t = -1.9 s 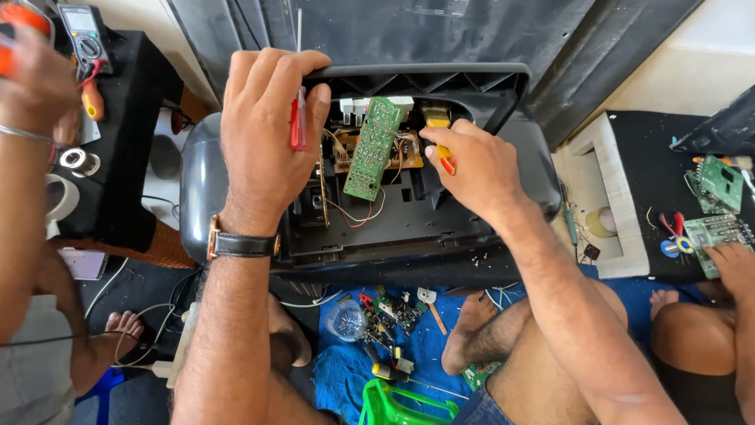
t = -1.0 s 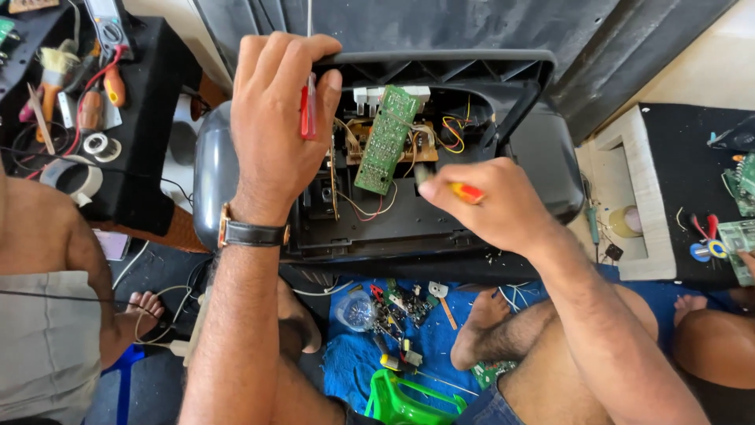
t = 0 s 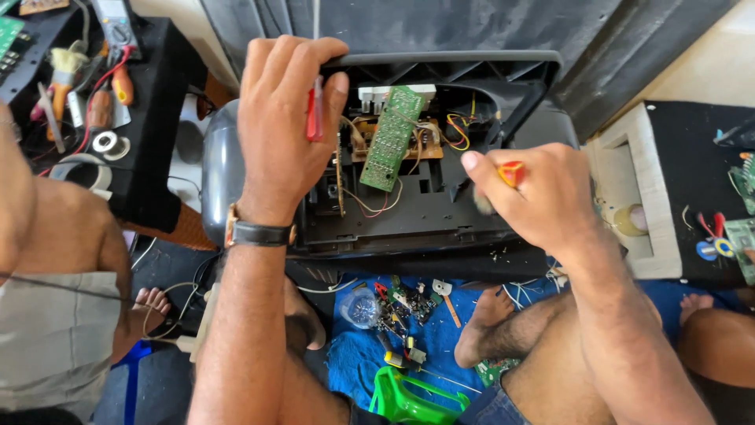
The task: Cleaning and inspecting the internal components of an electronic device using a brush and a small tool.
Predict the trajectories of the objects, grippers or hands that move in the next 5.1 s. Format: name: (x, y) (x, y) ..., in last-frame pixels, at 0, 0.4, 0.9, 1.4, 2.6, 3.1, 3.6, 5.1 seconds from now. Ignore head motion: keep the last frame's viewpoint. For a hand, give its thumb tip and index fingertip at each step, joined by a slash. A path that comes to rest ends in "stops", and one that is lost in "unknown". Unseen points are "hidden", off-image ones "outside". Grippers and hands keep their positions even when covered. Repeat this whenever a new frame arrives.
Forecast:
yellow paintbrush with red tip: (498, 184) (390, 215) (412, 213) (464, 188) (493, 218) (441, 251) (425, 255) (629, 174)
red-handled screwdriver: (316, 87) (313, 85) (316, 89) (312, 90) (309, 102) (308, 104) (297, 111) (308, 101)
opened black boombox with carry handle: (392, 159) (394, 160) (397, 161) (402, 168) (404, 178) (415, 169) (398, 179) (401, 176)
left hand: (340, 74)/(344, 48) (339, 71)/(340, 48) (341, 77)/(344, 51) (343, 75)/(348, 54) (339, 89)/(345, 65) (336, 90)/(343, 64) (325, 97)/(331, 75) (335, 82)/(345, 61)
right hand: (465, 162)/(489, 202) (386, 207)/(369, 218) (391, 204)/(425, 233) (446, 175)/(478, 214) (468, 218)/(511, 259) (420, 264)/(433, 267) (420, 276)/(412, 267) (602, 165)/(595, 164)

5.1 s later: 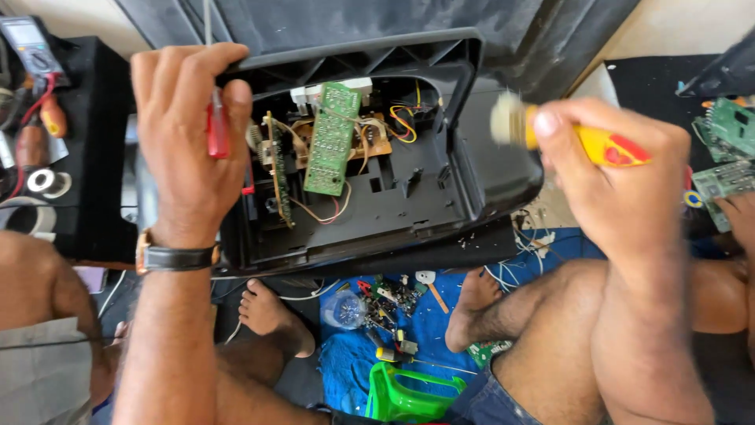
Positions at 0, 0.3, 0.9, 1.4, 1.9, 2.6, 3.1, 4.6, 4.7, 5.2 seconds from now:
yellow paintbrush with red tip: (566, 136) (508, 108) (510, 102) (505, 93) (496, 92) (486, 89) (485, 93) (477, 97) stops
red-handled screwdriver: (215, 104) (206, 101) (218, 195) (427, 210) (438, 177) (436, 149) (431, 157) (438, 127) (440, 129) (443, 135)
opened black boombox with carry handle: (335, 169) (329, 171) (329, 166) (336, 172) (324, 168) (315, 167) (312, 168) stops
left hand: (242, 79)/(247, 54) (240, 73)/(240, 48) (271, 155)/(266, 113) (449, 205)/(455, 182) (459, 171)/(461, 158) (458, 148)/(456, 142) (449, 155)/(447, 153) (456, 126)/(434, 136) stops
right hand: (538, 130)/(533, 129) (483, 117)/(491, 78) (479, 92)/(475, 82) (485, 74)/(467, 79) (478, 75)/(471, 78) (469, 74)/(462, 95) (468, 79)/(457, 80) (455, 87)/(454, 94) (457, 87)/(456, 100) (451, 87)/(452, 90)

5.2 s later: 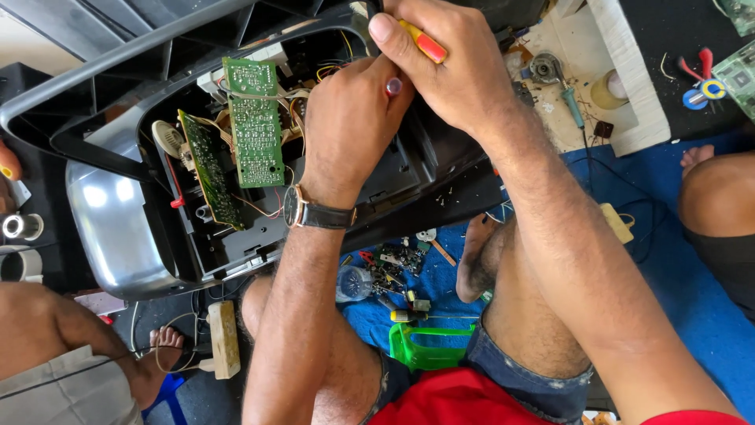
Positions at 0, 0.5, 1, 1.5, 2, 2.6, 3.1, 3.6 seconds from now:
yellow paintbrush with red tip: (408, 33) (436, 28) (420, 95) (404, 93) (428, 93) (403, 96) (442, 82) (444, 83)
red-handled screwdriver: (393, 87) (312, 114) (270, 126) (277, 109) (279, 112) (287, 113) (291, 120) (295, 125)
opened black boombox with carry handle: (271, 159) (286, 159) (285, 149) stops
left hand: (405, 79)/(383, 88) (350, 67)/(347, 58) (292, 84)/(234, 5) (295, 86)/outside (295, 78)/outside (307, 83)/outside (309, 89)/(234, 1) (313, 95)/(236, 14)
right hand: (373, 32)/(384, 34) (402, 29)/(392, 20) (387, 77)/(412, 107) (379, 68)/(410, 102) (376, 64)/(400, 110) (376, 71)/(402, 111) (415, 34)/(414, 83) (406, 48)/(409, 88)

